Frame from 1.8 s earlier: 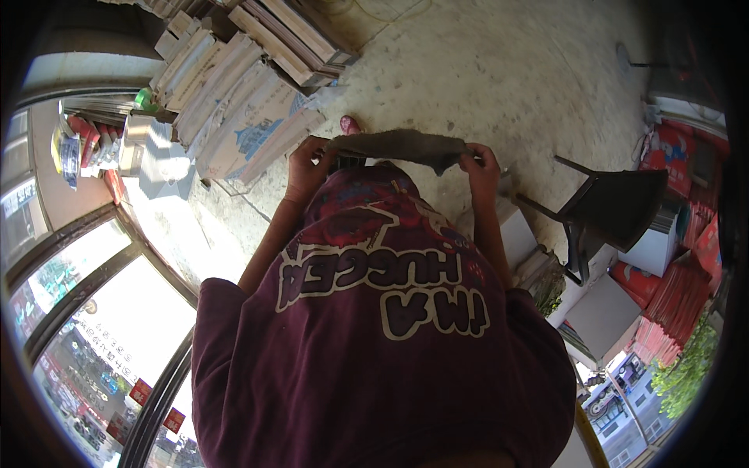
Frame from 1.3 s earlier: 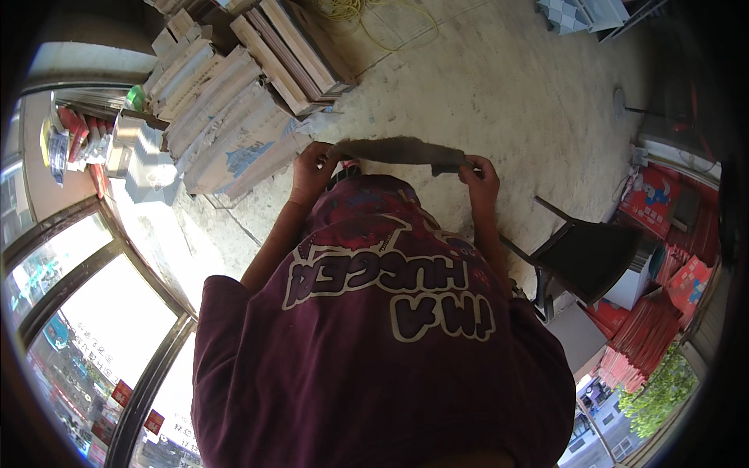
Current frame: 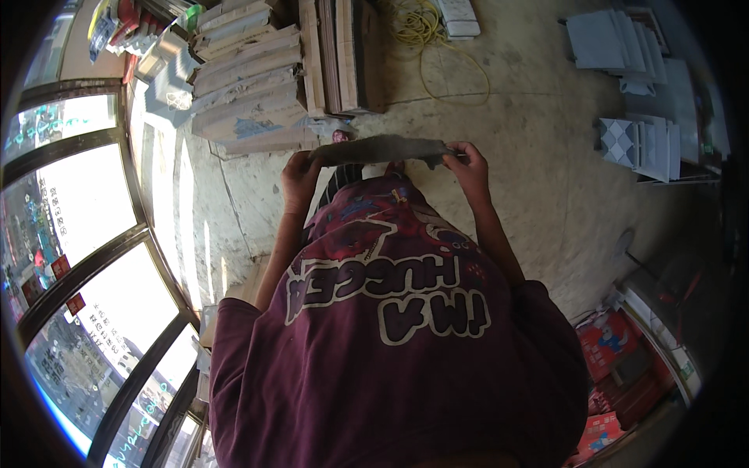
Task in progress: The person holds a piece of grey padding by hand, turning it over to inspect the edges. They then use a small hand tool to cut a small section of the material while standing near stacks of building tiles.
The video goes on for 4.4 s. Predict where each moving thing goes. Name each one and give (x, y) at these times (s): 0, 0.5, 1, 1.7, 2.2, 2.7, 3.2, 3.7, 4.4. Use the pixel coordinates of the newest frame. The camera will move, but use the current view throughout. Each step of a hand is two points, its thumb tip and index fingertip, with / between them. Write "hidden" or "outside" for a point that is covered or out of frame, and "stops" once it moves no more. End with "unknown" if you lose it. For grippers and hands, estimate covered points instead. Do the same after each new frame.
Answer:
grey frayed padding cloth: (380, 150) (355, 113) (335, 78) (368, 31) (361, 40) (335, 2) (326, 9) (336, 103) outside
left hand: (319, 159)/(314, 157) (297, 126)/(296, 124) (282, 98)/(281, 99) (315, 63)/(311, 64) (309, 56)/(310, 60) (291, 8)/(290, 9) (292, 35)/(290, 37) (302, 129)/(303, 130) (284, 16)/(284, 18)
right hand: (447, 155)/(448, 147) (422, 117)/(425, 109) (400, 69)/(403, 65) (427, 26)/(428, 24) (420, 30)/(422, 33) outside (369, 15)/(371, 17) (373, 94)/(375, 95) outside

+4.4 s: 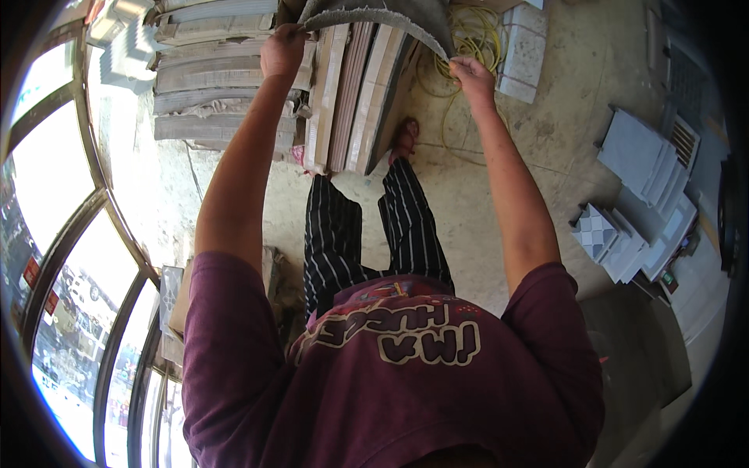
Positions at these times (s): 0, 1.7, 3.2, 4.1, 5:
grey frayed padding cloth: (377, 14) (380, 160) (344, 202) (308, 233) (267, 260)
left hand: (300, 34)/(299, 32) (337, 182)/(334, 179) (303, 226)/(303, 224) (276, 264)/(275, 259) (238, 279)/(237, 275)
right hand: (451, 63)/(451, 62) (446, 147)/(447, 145) (404, 175)/(407, 172) (382, 221)/(384, 217) (325, 251)/(329, 246)

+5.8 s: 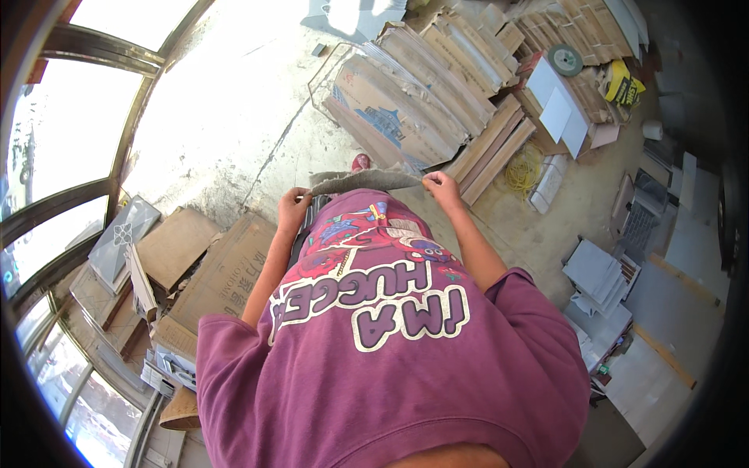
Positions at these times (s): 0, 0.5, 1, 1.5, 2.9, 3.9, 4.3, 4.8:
grey frayed padding cloth: (365, 180) (357, 146) (312, 116) (283, 96) (297, 21) outside outside outside
left hand: (308, 195)/(307, 193) (297, 158)/(296, 156) (252, 113)/(254, 112) (235, 86)/(236, 87) (266, 4)/(267, 6) outside outside outside
right hand: (424, 181)/(425, 180) (415, 155)/(416, 154) (372, 135)/(374, 136) (337, 115)/(342, 118) (322, 45)/(324, 52) (314, 22)/(315, 27) (337, 23)/(339, 28) (399, 4)/(399, 9)

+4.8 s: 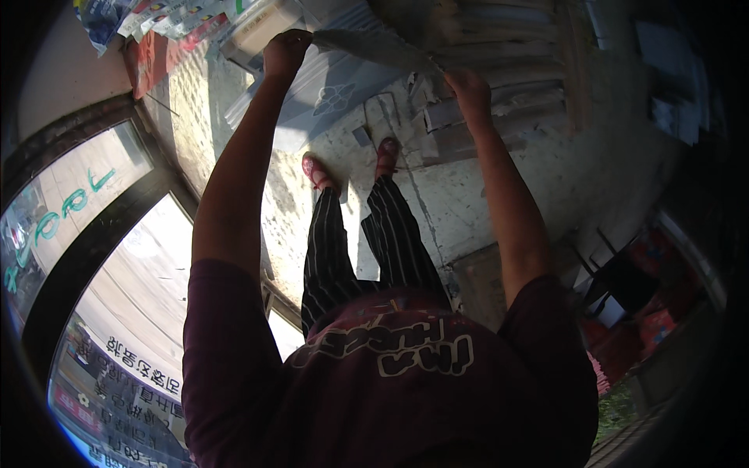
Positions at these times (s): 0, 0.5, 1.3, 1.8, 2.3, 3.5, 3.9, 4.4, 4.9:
grey frayed padding cloth: (374, 49) (300, 64) (341, 173) (344, 142) (345, 157) (356, 146) (359, 173) (336, 171) (325, 172)
small grey rectangular scraper blade: (362, 137) (362, 137) (362, 137) (362, 137) (362, 137) (376, 146) (406, 171) (363, 201) (335, 205)
left hand: (308, 38)/(307, 36) (239, 108)/(240, 107) (312, 190)/(312, 190) (339, 189)/(341, 189) (337, 179)/(337, 179) (338, 191)/(337, 191) (303, 193)/(304, 193) (305, 173)/(307, 172) (290, 176)/(292, 174)
right hand: (446, 75)/(447, 77) (351, 76)/(354, 74) (370, 165)/(373, 163) (370, 160)/(372, 159) (363, 151)/(367, 151) (389, 142)/(391, 141) (419, 172)/(422, 171) (375, 197)/(379, 197) (347, 199)/(349, 199)

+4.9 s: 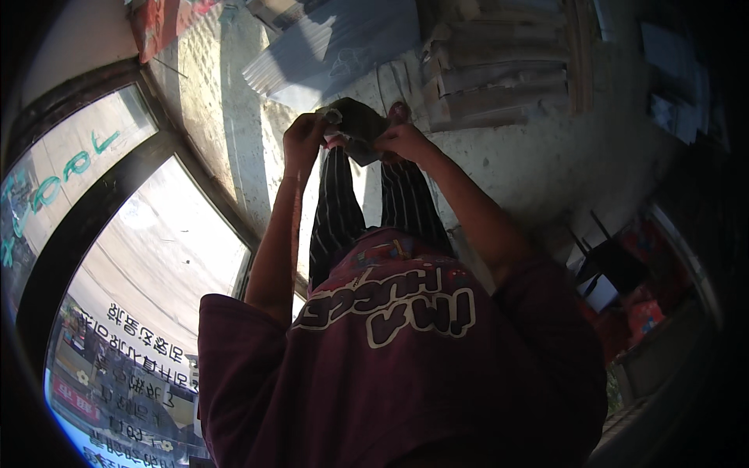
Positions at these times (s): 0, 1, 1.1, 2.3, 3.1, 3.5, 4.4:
grey frayed padding cloth: (355, 118) (360, 114) (365, 113) (412, 35) (293, 68) (267, 80) (309, 56)
small grey rectangular scraper blade: (360, 151) (375, 153) (379, 153) hidden hidden hidden hidden
left hand: (322, 118)/(323, 118) (363, 155)/(364, 145) (367, 153)/(369, 147) outside (230, 72)/(231, 75) (229, 48)/(230, 51) (247, 65)/(246, 68)
right hand: (374, 145)/(374, 146) (376, 134)/(379, 137) (382, 137)/(384, 138) (473, 62)/(470, 68) (334, 97)/(334, 97) (325, 90)/(326, 92) (349, 83)/(350, 85)

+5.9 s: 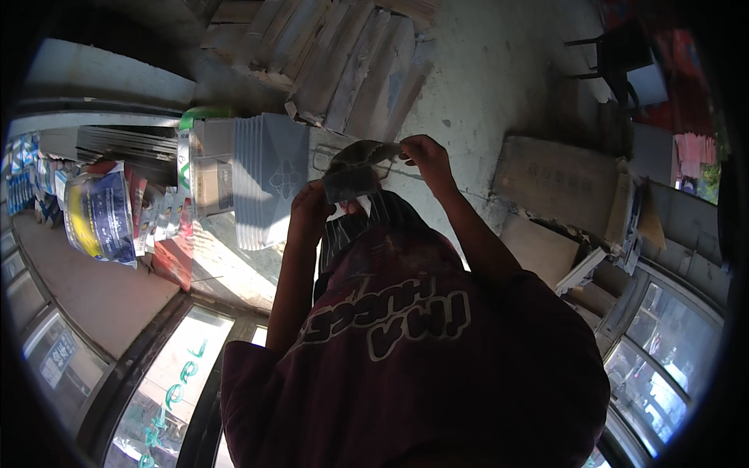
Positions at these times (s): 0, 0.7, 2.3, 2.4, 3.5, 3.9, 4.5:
grey frayed padding cloth: (363, 154) (468, 164) (554, 51) (555, 51) (576, 6) outside outside
small grey rectangular scraper blade: (350, 184) (471, 190) (564, 79) (563, 76) outside outside outside
left hand: (331, 202)/(331, 184) (450, 171)/(455, 175) (554, 57)/(554, 59) (553, 53)/(553, 56) outside outside outside
right hand: (406, 144)/(403, 143) (473, 170)/(467, 166) (567, 63)/(565, 60) (568, 61)/(565, 57) (597, 17)/(594, 14) outside outside

